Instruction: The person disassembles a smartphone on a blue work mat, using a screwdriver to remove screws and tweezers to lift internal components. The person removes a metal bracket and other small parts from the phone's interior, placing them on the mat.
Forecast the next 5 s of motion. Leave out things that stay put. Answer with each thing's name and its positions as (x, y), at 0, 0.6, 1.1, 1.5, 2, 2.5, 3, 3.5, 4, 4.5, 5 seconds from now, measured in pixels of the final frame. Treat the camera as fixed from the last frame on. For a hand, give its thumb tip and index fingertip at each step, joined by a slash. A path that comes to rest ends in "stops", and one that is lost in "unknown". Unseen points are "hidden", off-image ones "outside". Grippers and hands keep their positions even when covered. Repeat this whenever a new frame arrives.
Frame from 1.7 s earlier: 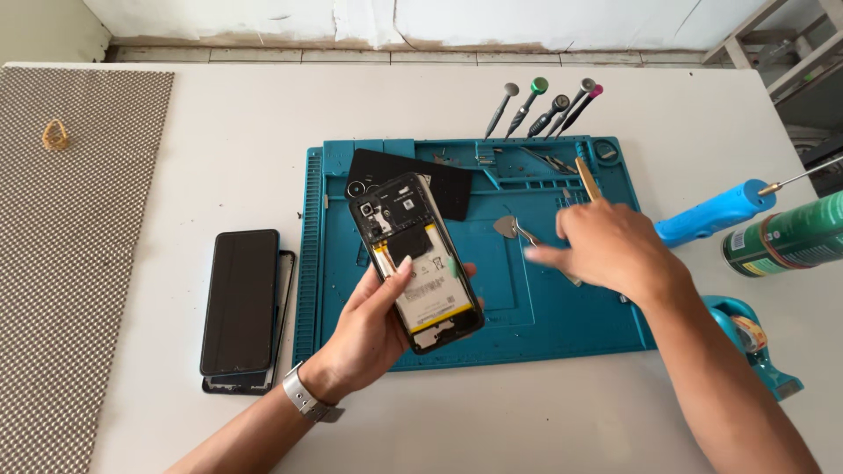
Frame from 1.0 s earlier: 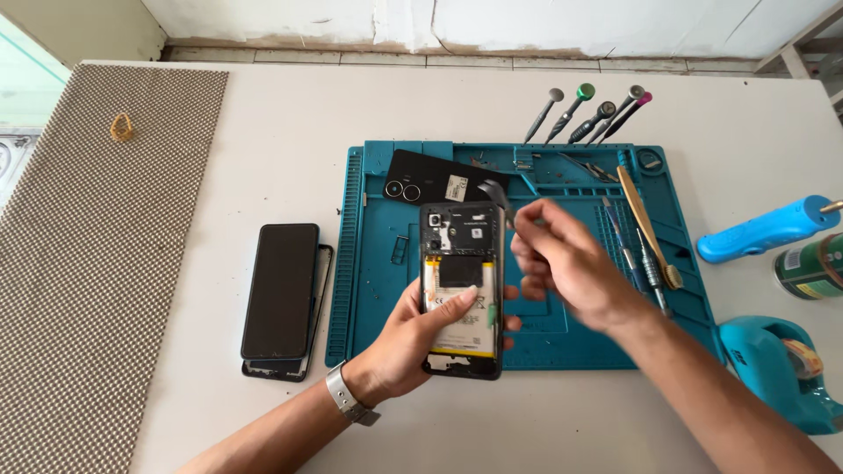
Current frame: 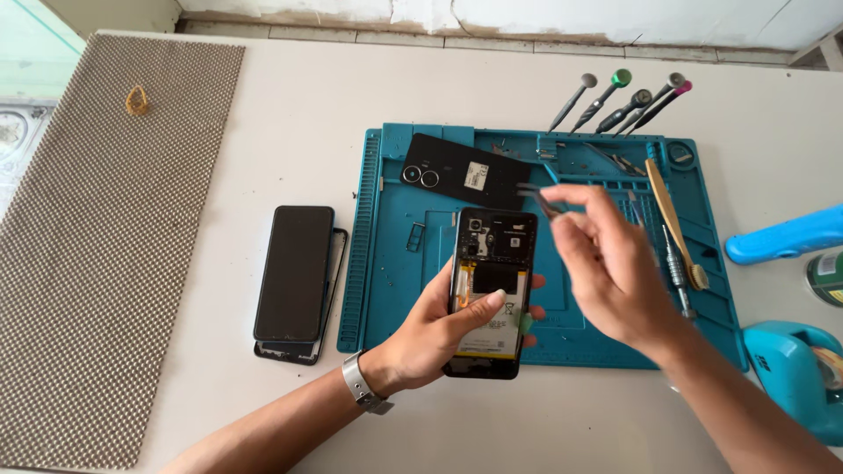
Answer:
opened smartphone with exposed battery: (489, 292) (496, 308) (496, 309) (497, 305) (498, 304) (502, 305) stops
curved metal tweezers: (553, 212) (531, 263) (539, 263) (539, 266) (540, 268) (537, 269) (537, 269) (533, 265) (528, 266) stops
left hand: (500, 296)/(510, 251) (505, 325)/(524, 276) (505, 325)/(527, 282) (505, 324)/(527, 283) (503, 326)/(530, 290) (507, 327)/(533, 291) (505, 328)/(532, 292) (506, 329)/(530, 291) (504, 324)/(525, 293) (506, 323)/(522, 286) (504, 324)/(519, 284)
right hand: (549, 230)/(542, 213) (555, 277)/(541, 252) (542, 280)/(541, 253) (545, 279)/(542, 248) (550, 278)/(544, 248) (552, 288)/(542, 251) (550, 284)/(544, 253) (548, 278)/(539, 250) (541, 280)/(535, 251) (537, 294)/(535, 263) (532, 285)/(535, 264)

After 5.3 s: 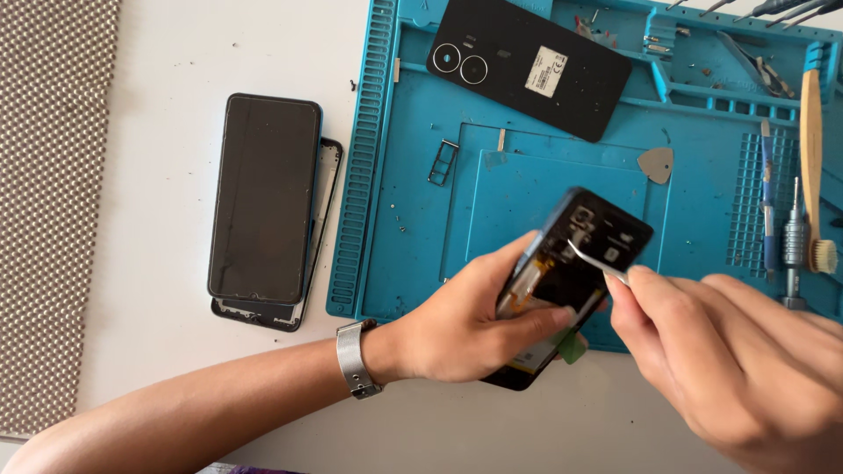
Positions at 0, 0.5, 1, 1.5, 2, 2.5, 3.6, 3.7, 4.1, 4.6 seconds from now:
opened smartphone with exposed battery: (561, 288) (567, 288) (570, 289) (567, 289) (561, 293) (554, 299) (544, 311) (541, 310) (540, 313) (533, 315)
curved metal tweezers: (619, 275) (621, 256) (619, 259) (637, 255) (660, 249) (640, 255) (583, 263) (580, 261) (575, 258) (582, 259)
left hand: (571, 317)/(595, 252) (572, 323)/(598, 263) (568, 325)/(585, 257) (570, 324)/(597, 266) (570, 324)/(599, 270) (567, 328)/(597, 264) (559, 334)/(570, 281) stops
right hand: (635, 308)/(648, 280) (623, 273)/(644, 249) (622, 274)/(643, 253) (611, 251)/(641, 253) (628, 246)/(641, 251) (610, 261)/(637, 252) (573, 271)/(603, 264) (568, 268)/(600, 258) (563, 266)/(594, 256) (589, 262)/(602, 272)

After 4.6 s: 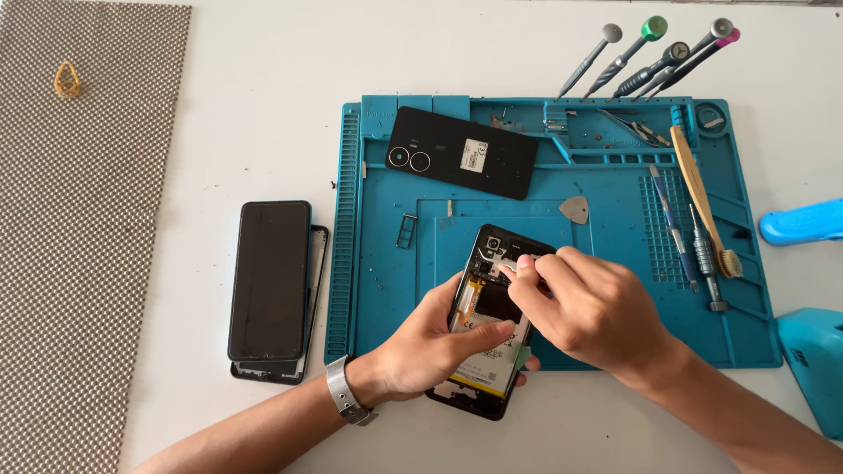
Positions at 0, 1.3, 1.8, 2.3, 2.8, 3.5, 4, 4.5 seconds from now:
opened smartphone with exposed battery: (491, 321) (494, 325) (479, 312) (473, 289) (476, 283) (485, 284) (488, 293) (486, 295)
curved metal tweezers: (512, 265) (621, 263) (660, 194) (677, 210) stops
silver precision screwdriver: (705, 258) (705, 258) (705, 258) (705, 258) (705, 258) (711, 261) (733, 231) (621, 211)
thin blue-handled blade tool: (673, 225) (673, 225) (673, 225) (673, 225) (673, 225) (682, 220) (631, 235) (631, 235)
left hand: (509, 328)/(517, 293) (506, 337)/(523, 290) (464, 274)/(508, 274) (432, 266)/(485, 241) (464, 297)/(483, 241) (480, 289)/(490, 232) (482, 291)/(501, 247) (483, 294)/(502, 248)
right hand: (523, 270)/(532, 273) (596, 256)/(629, 244) (658, 197)/(691, 211) (530, 325)/(564, 297) (753, 212)/(757, 209) (723, 281)/(746, 262) (755, 246)/(757, 228) (614, 216)/(628, 205)

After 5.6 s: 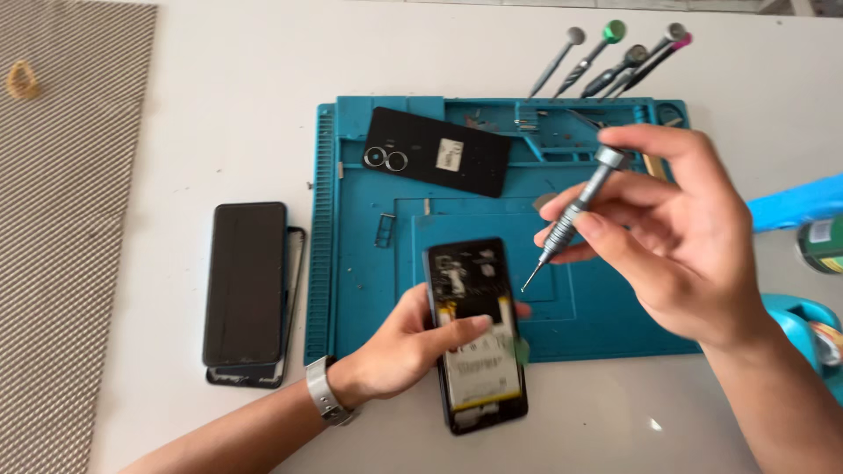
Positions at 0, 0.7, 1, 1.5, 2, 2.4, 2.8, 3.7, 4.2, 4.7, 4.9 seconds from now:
opened smartphone with exposed battery: (476, 336) (476, 364) stops
silver precision screwdriver: (574, 215) (518, 261) (506, 259) (508, 261) (508, 268) (508, 267) (509, 266) (494, 288) (460, 287) (469, 277) (474, 269)
left hand: (484, 323)/(506, 296) (485, 319)/(515, 310) (487, 320)/(517, 313) (487, 319)/(518, 312) (487, 322)/(517, 317) (489, 323)/(518, 318) (490, 323)/(518, 315) (489, 320)/(512, 318) (477, 302)/(495, 307) (480, 303)/(499, 304) (481, 305)/(503, 298)
right hand: (592, 217)/(609, 142) (545, 277)/(587, 219) (534, 275)/(569, 219) (533, 280)/(563, 220) (528, 287)/(560, 239) (531, 288)/(562, 236) (529, 287)/(563, 238) (502, 307)/(529, 264) (486, 331)/(476, 290) (504, 312)/(502, 267) (505, 303)/(510, 253)

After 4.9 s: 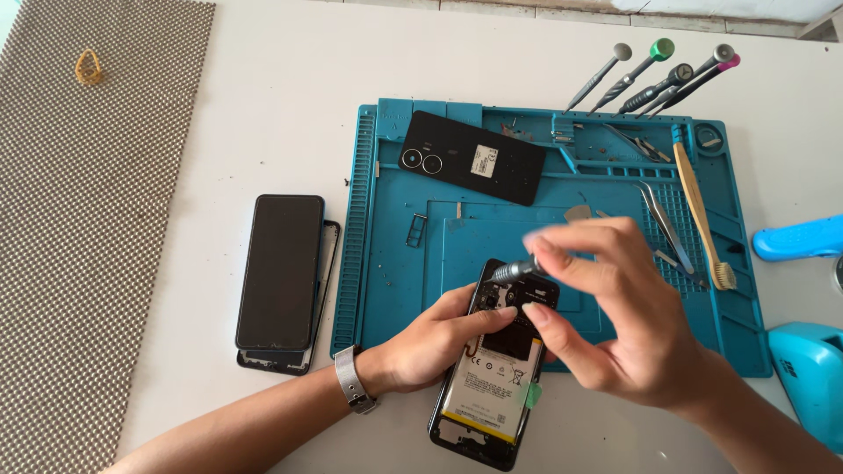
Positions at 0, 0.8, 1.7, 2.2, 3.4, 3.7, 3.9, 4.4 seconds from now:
opened smartphone with exposed battery: (494, 363) (493, 365) (480, 352) (466, 336) (480, 355) (491, 366) stops
silver precision screwdriver: (519, 269) (525, 263) (595, 244) (548, 263) (599, 218) (601, 213) (564, 225) (557, 227)
left hand: (505, 310)/(527, 305) (507, 315)/(524, 307) (487, 294)/(513, 289) (459, 263)/(507, 284) (486, 298)/(513, 296) (507, 326)/(528, 317) stops
right hand: (534, 308)/(544, 258) (527, 298)/(538, 246) (591, 254)/(667, 208) (542, 289)/(548, 235) (607, 222)/(631, 163) (621, 212)/(646, 150) (582, 226)/(600, 170) (573, 227)/(590, 175)

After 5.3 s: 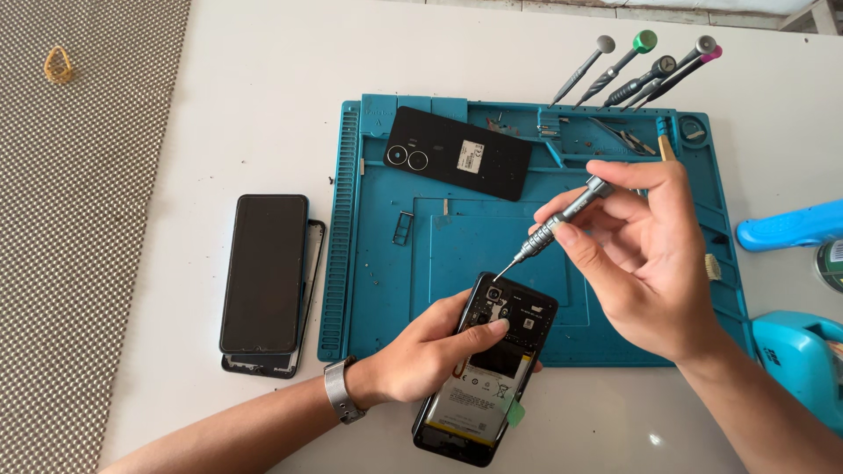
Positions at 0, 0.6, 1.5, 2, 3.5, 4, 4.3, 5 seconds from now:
opened smartphone with exposed battery: (486, 367) (481, 364) (483, 362) (485, 361) (487, 360) (491, 363) (480, 350) (467, 340)
silver precision screwdriver: (553, 226) (510, 264) (509, 253) (511, 254) (529, 252) (541, 254) (585, 207) (537, 251)
left hand: (502, 324)/(523, 316) (492, 305)/(517, 294) (493, 303)/(515, 289) (496, 305)/(517, 290) (497, 306)/(512, 293) (510, 318)/(523, 300) (486, 291)/(508, 288) (471, 267)/(498, 279)
right hand: (566, 236)/(597, 178) (523, 300)/(535, 266) (534, 291)/(525, 248) (536, 291)/(528, 245) (516, 278)/(559, 245) (515, 267)/(562, 237) (569, 216)/(600, 163) (527, 259)/(522, 211)

